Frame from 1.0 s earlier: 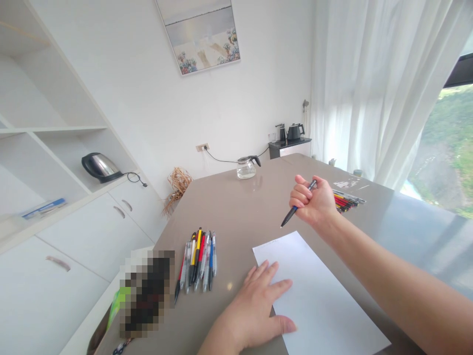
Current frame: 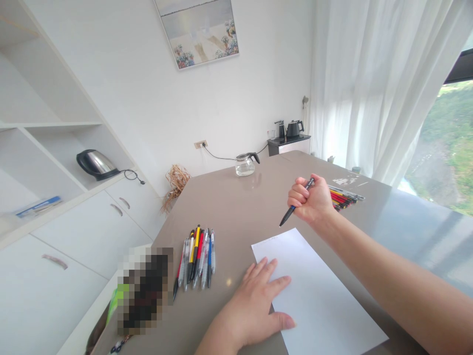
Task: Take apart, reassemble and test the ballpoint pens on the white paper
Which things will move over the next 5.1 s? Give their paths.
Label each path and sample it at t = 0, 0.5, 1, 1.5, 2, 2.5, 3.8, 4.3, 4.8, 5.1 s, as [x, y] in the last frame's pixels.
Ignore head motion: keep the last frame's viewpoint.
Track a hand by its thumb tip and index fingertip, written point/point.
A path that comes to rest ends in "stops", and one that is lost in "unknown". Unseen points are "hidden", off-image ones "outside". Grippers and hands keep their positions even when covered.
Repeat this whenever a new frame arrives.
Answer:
blue ballpoint pen with black grip: [297, 202] [275, 212] [299, 219] [297, 223] [296, 224] [296, 224] [307, 207] [330, 201] [322, 198] [332, 195]
right hand: [312, 174]/[304, 183] [288, 192]/[275, 207] [286, 222]/[284, 223] [287, 232]/[284, 234] [287, 232]/[285, 235] [286, 233]/[284, 236] [329, 187]/[312, 202] [360, 180]/[345, 200] [343, 179]/[328, 193] [347, 179]/[340, 179]

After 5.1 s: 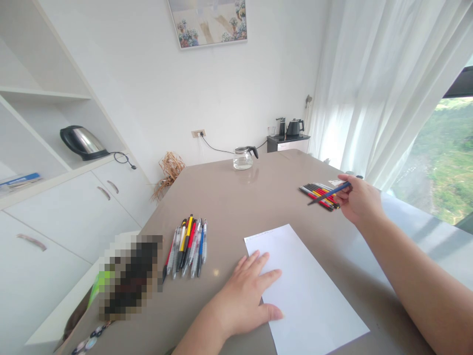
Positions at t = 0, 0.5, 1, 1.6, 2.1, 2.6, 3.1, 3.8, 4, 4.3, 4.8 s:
blue ballpoint pen with black grip: [330, 193] [313, 196] [310, 198] stops
clear ballpoint pen barrel: [205, 243] [205, 243] [205, 243] [205, 243] [204, 235] [221, 229] [258, 245] [254, 243] stops
right hand: [347, 178]/[340, 179] [320, 202]/[321, 202] [323, 206]/[325, 206] [291, 240]/[296, 246] [291, 240]/[296, 246] [291, 240]/[297, 246] [279, 234]/[278, 239] [274, 246]/[274, 259] [271, 248]/[275, 260] [271, 246]/[274, 257] [272, 243]/[274, 255]

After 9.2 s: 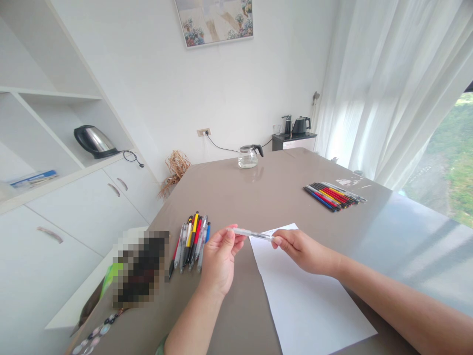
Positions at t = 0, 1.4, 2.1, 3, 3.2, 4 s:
clear ballpoint pen barrel: [261, 237] [276, 256] [289, 268] [301, 251] stops
translucent white pen grip section: hidden [246, 236] [230, 230] [242, 219] stops
black ink pen refill: hidden hidden [262, 244] [278, 221] stops
left hand: [233, 231]/[235, 226] [244, 236]/[250, 227] [227, 228]/[231, 221] [249, 218]/[240, 225] stops
right hand: [279, 239]/[279, 252] [269, 252]/[277, 266] [272, 250]/[274, 258] [285, 225]/[287, 237] stops

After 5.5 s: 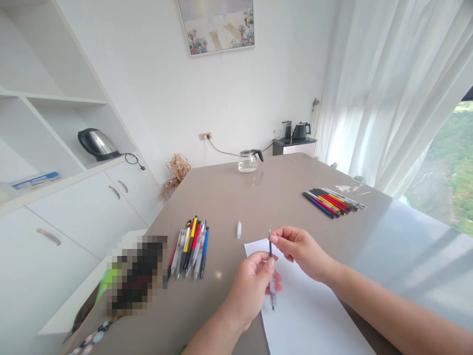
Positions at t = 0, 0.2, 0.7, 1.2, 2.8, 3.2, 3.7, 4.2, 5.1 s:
clear ballpoint pen barrel: [273, 286] [272, 288] [267, 286] [257, 277] [266, 286] [265, 286] [263, 283] [273, 233] [267, 269]
small metal pen spring: [270, 235] [271, 235] [274, 218] hidden [257, 225] stops
black ink pen refill: [271, 249] [271, 251] [265, 247] [252, 240] [269, 222] stops
left hand: [273, 257]/[280, 262] [274, 259]/[276, 252] [269, 256]/[271, 255] [254, 248]/[258, 247] [268, 259]/[271, 258] [268, 261]/[272, 259] [264, 255]/[263, 248] [250, 244]/[261, 246] [267, 258]/[274, 267]
right hand: [274, 237]/[274, 245] [275, 238]/[277, 247] [274, 224]/[277, 233] [254, 227]/[258, 229] [264, 217]/[271, 218] [264, 221]/[270, 221] [266, 235]/[267, 242] [279, 231]/[276, 232] [276, 241]/[271, 245]

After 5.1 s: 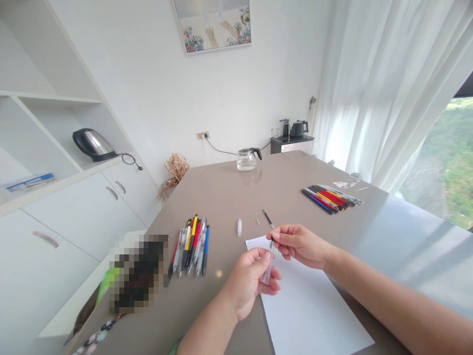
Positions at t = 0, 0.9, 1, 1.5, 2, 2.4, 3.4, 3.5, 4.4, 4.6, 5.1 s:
clear ballpoint pen barrel: [269, 263] [263, 266] [262, 266] [263, 261] [264, 258] [265, 237] [271, 263] [271, 264] [270, 264] [265, 258] [277, 211]
black pen click button: [273, 241] [283, 219] [283, 219] [279, 217] [279, 217] [279, 216] [279, 216] [279, 216] [279, 216] [279, 216] hidden
small white pen click cam: hidden hidden hidden hidden hidden hidden [276, 229] [281, 216] [287, 215] hidden hidden
left hand: [268, 252]/[276, 262] [264, 253]/[272, 258] [263, 252]/[272, 258] [265, 252]/[271, 258] [262, 251]/[268, 251] [251, 240]/[266, 245] [270, 255]/[278, 261] [271, 256]/[277, 260] [270, 256]/[276, 260] [264, 250]/[266, 255] [261, 246]/[262, 246]
right hand: [277, 236]/[272, 241] [283, 215]/[282, 219] [284, 215]/[283, 217] [279, 215]/[278, 217] [271, 223]/[270, 232] [279, 226]/[278, 233] [280, 226]/[277, 232] [285, 218]/[282, 222] [286, 212]/[289, 213] [278, 211]/[281, 218] [283, 222]/[291, 231]

